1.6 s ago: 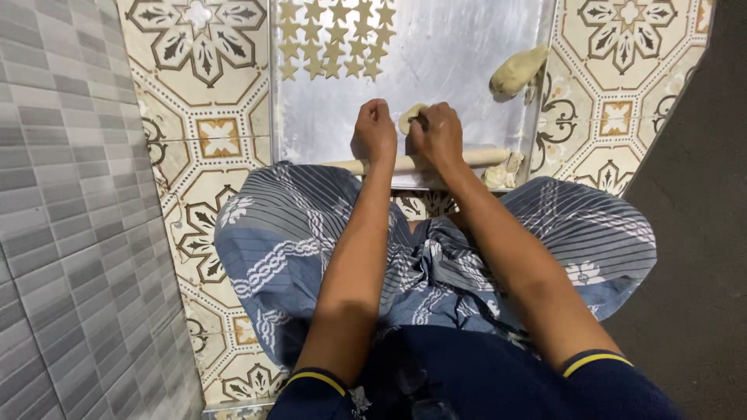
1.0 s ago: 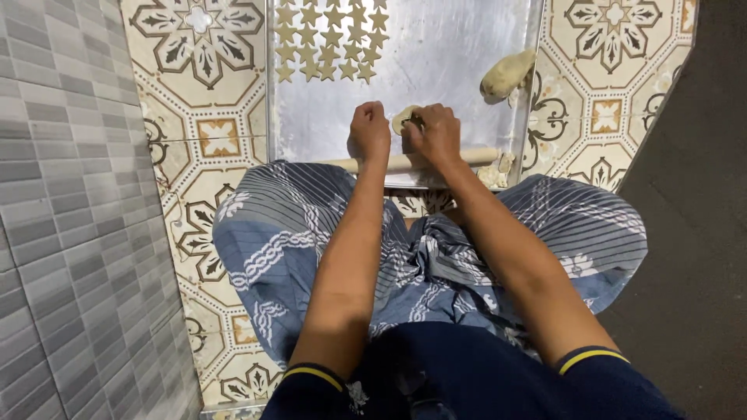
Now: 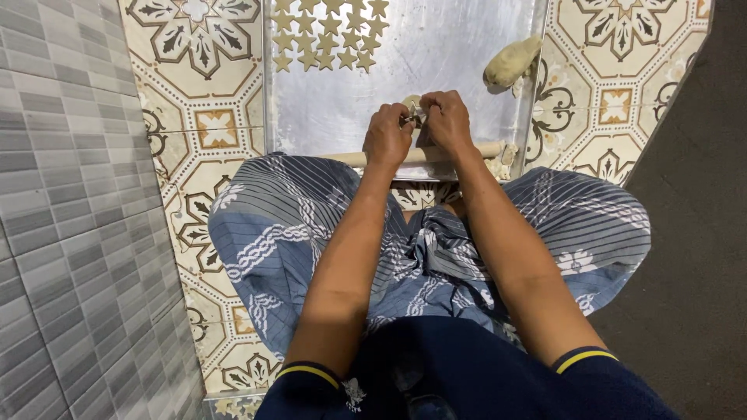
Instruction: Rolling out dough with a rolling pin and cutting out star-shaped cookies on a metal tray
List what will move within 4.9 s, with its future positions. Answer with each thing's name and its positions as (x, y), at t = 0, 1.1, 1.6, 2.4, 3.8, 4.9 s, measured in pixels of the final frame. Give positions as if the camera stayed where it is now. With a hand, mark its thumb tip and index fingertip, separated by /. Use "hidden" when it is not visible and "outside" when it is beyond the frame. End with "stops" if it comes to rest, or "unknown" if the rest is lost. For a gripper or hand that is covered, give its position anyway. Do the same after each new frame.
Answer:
metal star cookie cutter: (413, 117) (383, 104) (385, 104) (387, 102) (381, 97) (381, 97)
left hand: (413, 127)/(406, 117) (378, 107)/(373, 102) (381, 107)/(376, 102) (382, 107)/(376, 103) (406, 110)/(399, 93) (411, 113)/(395, 89)
right hand: (436, 108)/(422, 102) (408, 116)/(415, 105) (407, 116)/(416, 109) (408, 116)/(413, 111) (420, 97)/(422, 82) (412, 101)/(415, 86)

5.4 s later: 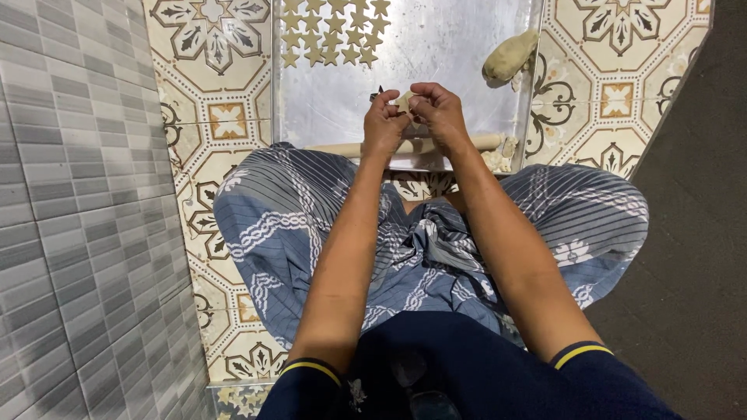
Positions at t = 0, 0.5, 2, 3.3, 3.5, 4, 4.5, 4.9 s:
metal star cookie cutter: (377, 94) (377, 94) (377, 94) (377, 94) (377, 94) (377, 94) (377, 94) (403, 98)
small piece of dough: (417, 128) (417, 128) (409, 99) (432, 116) (429, 115) (432, 124) (411, 138) (408, 135)
dough star: (405, 102) (398, 78) (296, 81) (311, 82) stops
left hand: (410, 117)/(397, 94) (383, 113)/(376, 104) (308, 165)/(311, 157) (395, 124)/(391, 119) (397, 142)/(393, 136) (409, 147)/(406, 139) (417, 140)/(413, 126) (417, 134)/(415, 132)
right hand: (411, 101)/(414, 89) (403, 77)/(401, 66) (306, 83)/(304, 78) (424, 135)/(450, 109) (430, 134)/(444, 117) (435, 133)/(433, 126) (431, 137)/(422, 128) (413, 115)/(411, 101)

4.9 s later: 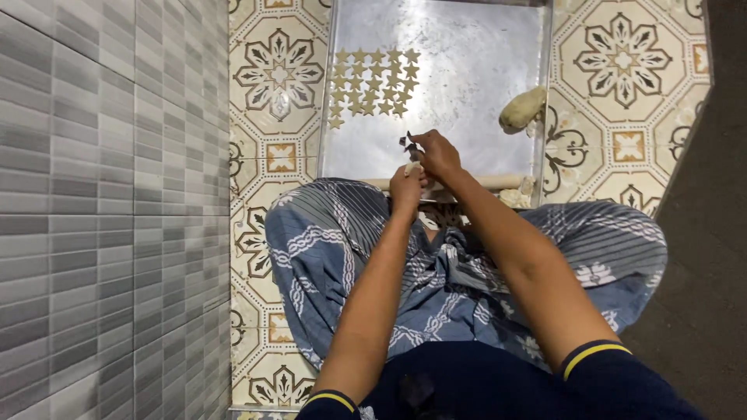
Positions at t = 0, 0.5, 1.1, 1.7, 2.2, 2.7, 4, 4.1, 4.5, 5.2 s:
metal star cookie cutter: (410, 142) (440, 154) (460, 174) (479, 194) stops
small piece of dough: (412, 169) (410, 158) (408, 166) (423, 181) (436, 195) (439, 187) (429, 182) stops
left hand: (419, 167)/(418, 167) (416, 158)/(417, 157) (413, 164)/(412, 161) (427, 185)/(433, 183) (432, 190)/(427, 168) (438, 184)/(436, 182) (428, 183)/(431, 174) (428, 184)/(430, 175) (430, 186)/(433, 175) (435, 185)/(437, 176)
right hand: (415, 152)/(414, 141) (449, 153)/(447, 151) (476, 196)/(479, 194) (432, 202)/(432, 196) (431, 200)/(434, 191) (439, 193)/(439, 186) (519, 94)/(530, 84) (520, 96)/(530, 91) (537, 92)/(537, 91) (538, 112)/(540, 110)

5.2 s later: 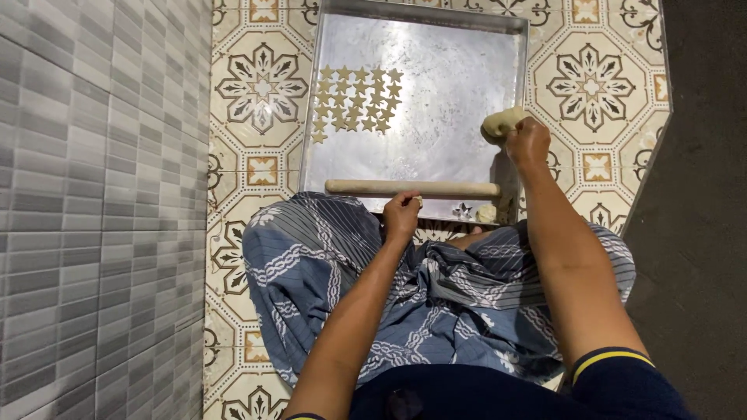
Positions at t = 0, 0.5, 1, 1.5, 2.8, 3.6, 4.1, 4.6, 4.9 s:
large lump of dough: (504, 124) (497, 133) (498, 141) stops
right hand: (515, 133)/(517, 131) (502, 150)/(500, 146) (492, 179)/(487, 161) (428, 204)/(425, 196) (423, 211)/(419, 201) (424, 207)/(423, 201) (426, 199)/(427, 197) (424, 204)/(424, 200) (420, 211)/(422, 194)

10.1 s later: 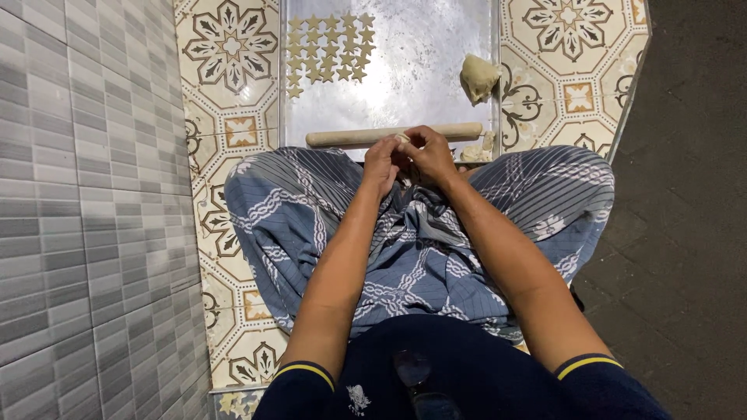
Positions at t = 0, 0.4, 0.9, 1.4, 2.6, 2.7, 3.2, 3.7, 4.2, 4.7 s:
right hand: (395, 147)/(404, 135) (402, 141)/(405, 138) (401, 146)/(403, 141) (411, 133)/(411, 133) (406, 134)/(409, 135) (399, 140)/(404, 134) (399, 146)/(403, 139) (403, 140)/(407, 139) (399, 143)/(402, 136) (399, 145)/(398, 138)

